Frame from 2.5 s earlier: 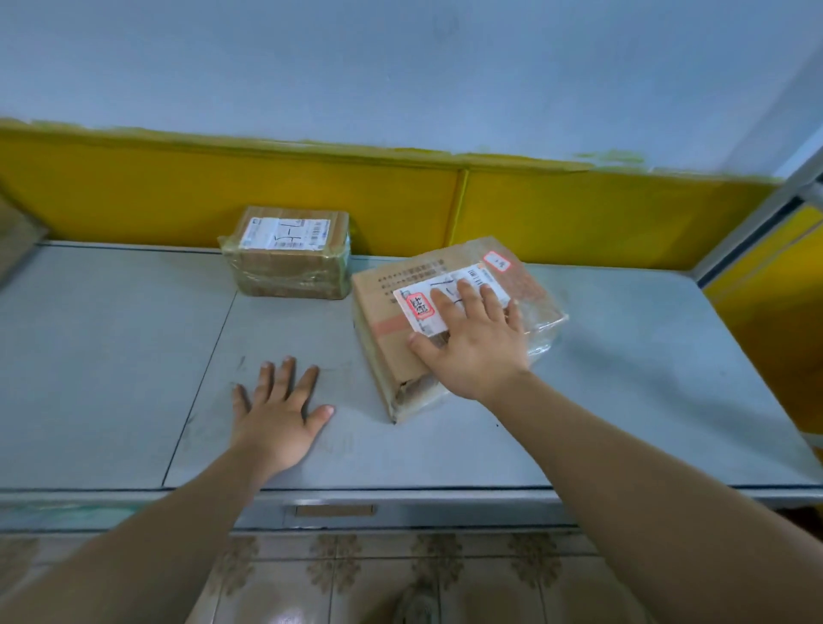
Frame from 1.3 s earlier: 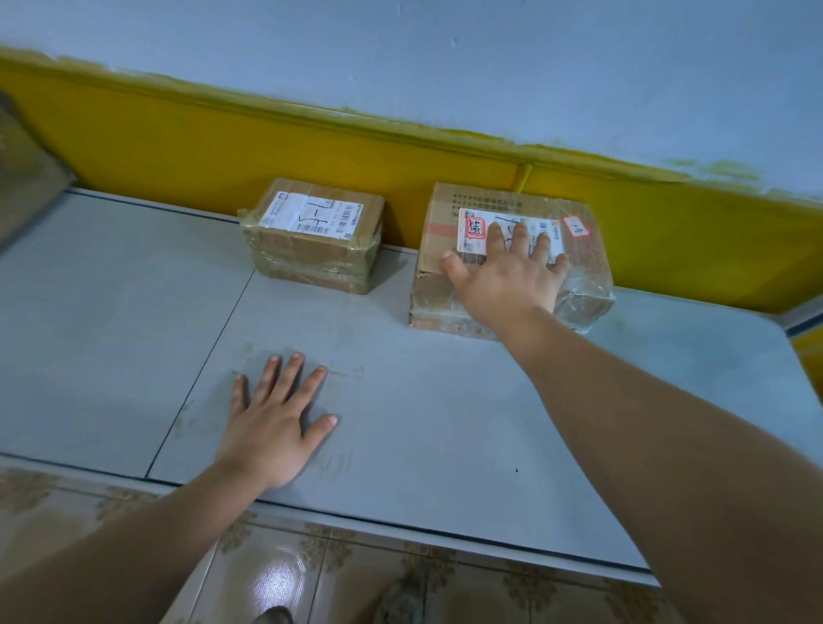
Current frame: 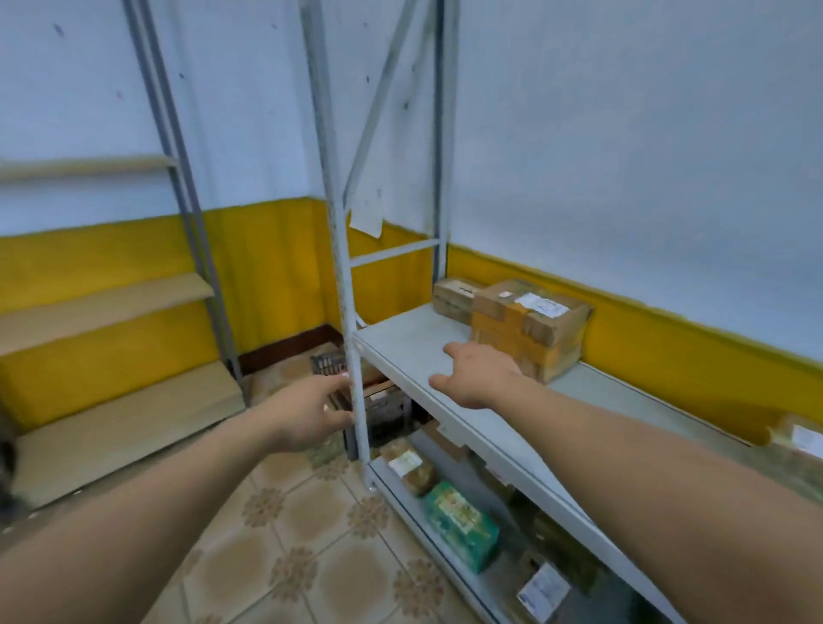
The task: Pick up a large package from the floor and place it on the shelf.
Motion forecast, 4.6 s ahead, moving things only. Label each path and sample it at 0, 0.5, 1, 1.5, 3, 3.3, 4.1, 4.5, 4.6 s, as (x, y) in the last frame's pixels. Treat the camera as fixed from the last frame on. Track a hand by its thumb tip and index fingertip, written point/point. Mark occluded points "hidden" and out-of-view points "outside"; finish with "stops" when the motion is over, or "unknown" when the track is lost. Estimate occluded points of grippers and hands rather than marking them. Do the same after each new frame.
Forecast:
taped cardboard box with yellowish label: hidden (315, 415) (315, 415) (315, 415) (306, 417) (294, 400) (230, 289) (198, 244) (195, 239)
left hand: (359, 412)/(355, 375) (288, 372)/(284, 352) (256, 346)/(256, 333) (243, 329)/(247, 322) (285, 417)/(288, 407) (275, 398)/(271, 393) (201, 284)/(191, 277) (165, 252)/(163, 242) (161, 246)/(161, 233)
right hand: (429, 372)/(446, 345) (324, 333)/(339, 320) (286, 310)/(299, 302) (282, 306)/(292, 305) (313, 421)/(333, 412) (304, 400)/(326, 392) (251, 288)/(276, 276) (224, 236)/(250, 219) (219, 227)/(248, 208)

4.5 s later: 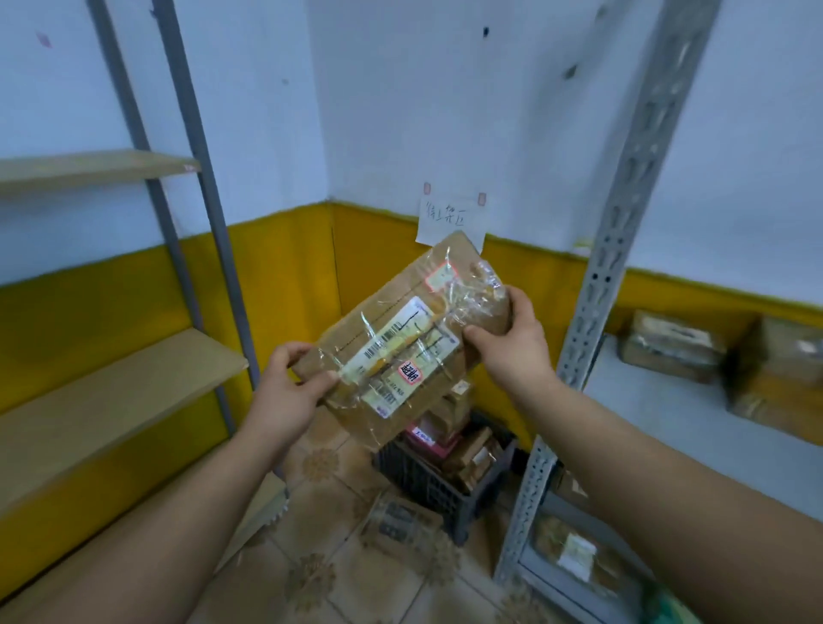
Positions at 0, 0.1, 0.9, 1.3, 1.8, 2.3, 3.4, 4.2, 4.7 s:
taped cardboard box with yellowish label: (401, 341) (428, 341) outside outside hidden hidden hidden outside outside
left hand: (335, 366)/(316, 342) (356, 367)/(335, 332) outside outside outside unknown
right hand: (467, 324)/(502, 283) (497, 315)/(539, 268) outside outside unknown

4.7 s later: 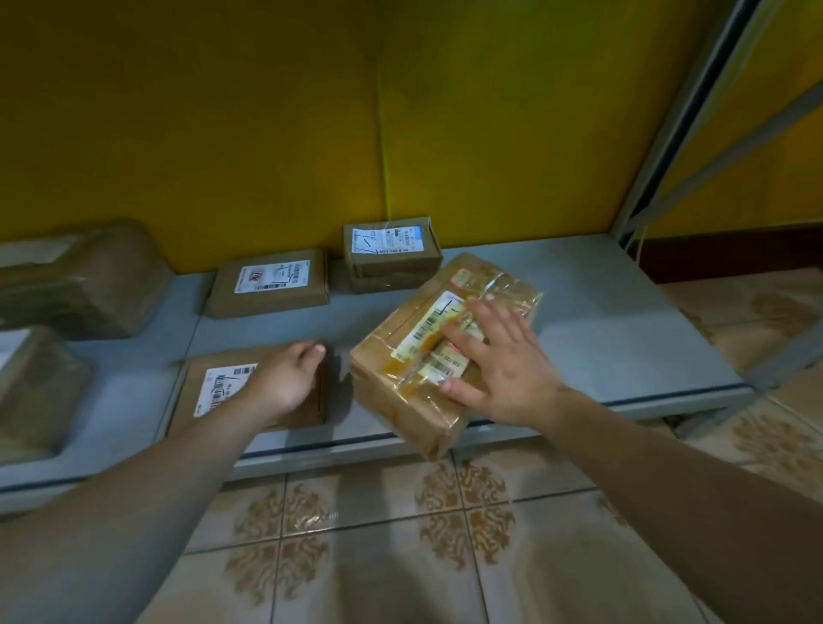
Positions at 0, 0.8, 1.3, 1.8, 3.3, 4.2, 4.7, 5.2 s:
taped cardboard box with yellowish label: (444, 350) (541, 272) (560, 246) (559, 238) (551, 245) (544, 229) (562, 185) (562, 185)
left hand: (319, 342)/(314, 341) (324, 373)/(312, 341) (325, 375)/(310, 346) (324, 378)/(310, 347) (341, 376)/(316, 338) (335, 378)/(314, 341) (250, 329)/(243, 269) unknown
right hand: (438, 377)/(440, 317) (501, 270)/(519, 247) (517, 237)/(536, 222) (518, 228)/(535, 216) (515, 257)/(528, 236) (491, 233)/(510, 211) (379, 209)/(409, 183) unknown

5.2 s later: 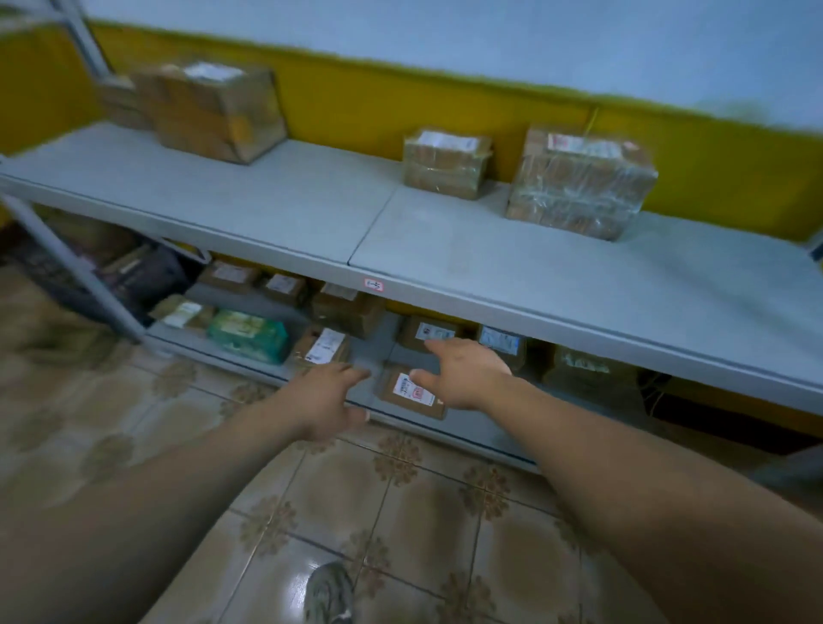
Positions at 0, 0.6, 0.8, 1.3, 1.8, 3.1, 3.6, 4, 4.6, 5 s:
long taped cardboard box with dark printed panel: (67, 342) (67, 342) (67, 342) (67, 342) (67, 342) (67, 342) (67, 342) (64, 341) outside outside
left hand: (372, 410)/(371, 361) outside outside outside outside outside outside (26, 343)/(29, 330) outside outside
right hand: (410, 368)/(427, 337) outside/(68, 109) outside outside outside outside (28, 303)/(52, 303) (73, 323)/(95, 316) outside outside

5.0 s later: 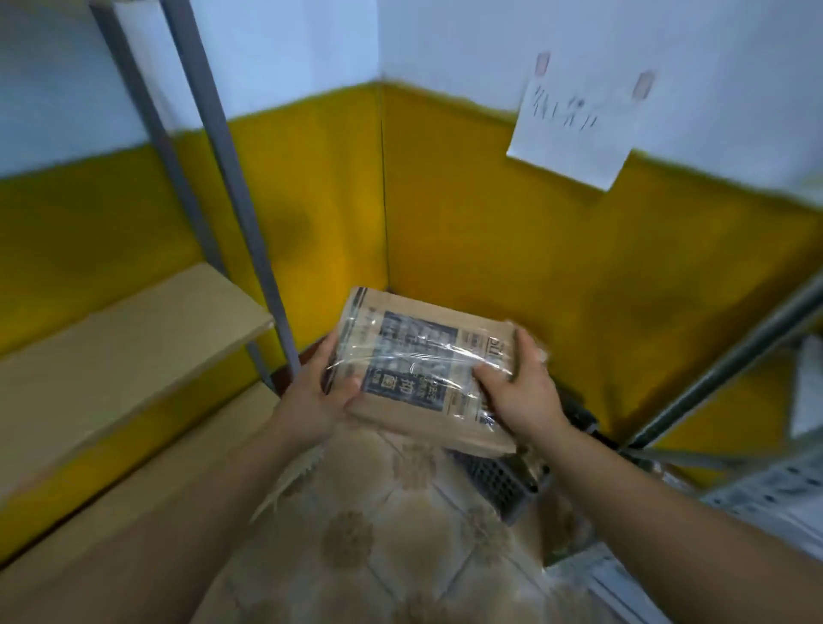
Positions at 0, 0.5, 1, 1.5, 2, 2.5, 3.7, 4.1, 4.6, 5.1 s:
long taped cardboard box with dark printed panel: (424, 369) (509, 542) hidden hidden hidden hidden hidden hidden outside outside
left hand: (362, 366)/(334, 321) (296, 505)/(245, 314) unknown
right hand: (475, 356)/(522, 323) (709, 469)/outside unknown

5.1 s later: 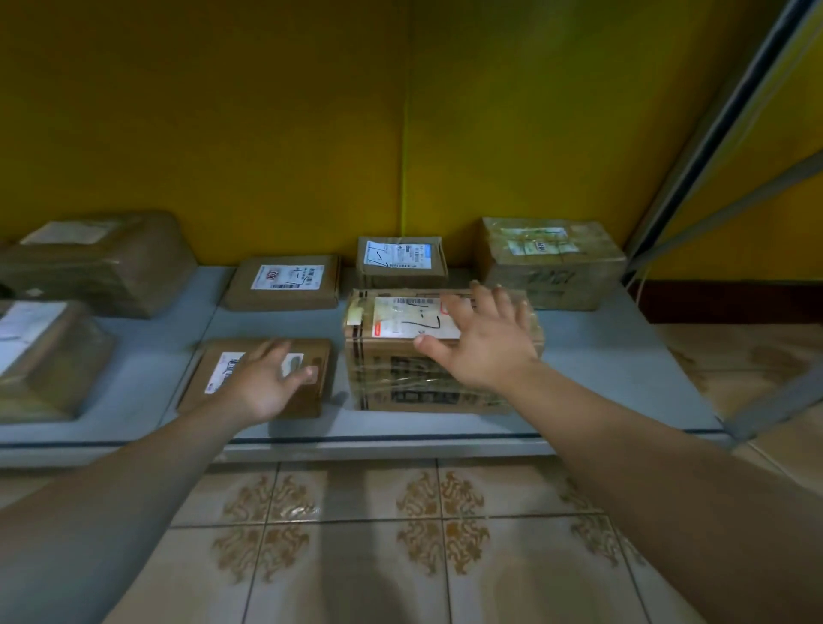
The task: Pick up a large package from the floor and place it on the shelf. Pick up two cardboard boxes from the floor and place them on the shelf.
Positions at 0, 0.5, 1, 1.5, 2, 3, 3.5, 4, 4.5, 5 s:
long taped cardboard box with dark printed panel: (440, 350) (412, 340) (404, 309) (404, 309) (404, 309) hidden hidden hidden hidden hidden
left hand: (309, 362)/(289, 340) (282, 396)/(265, 366) (278, 384)/(264, 340) unknown
right hand: (417, 330)/(441, 288) (386, 337)/(414, 290) (386, 320)/(418, 274) unknown

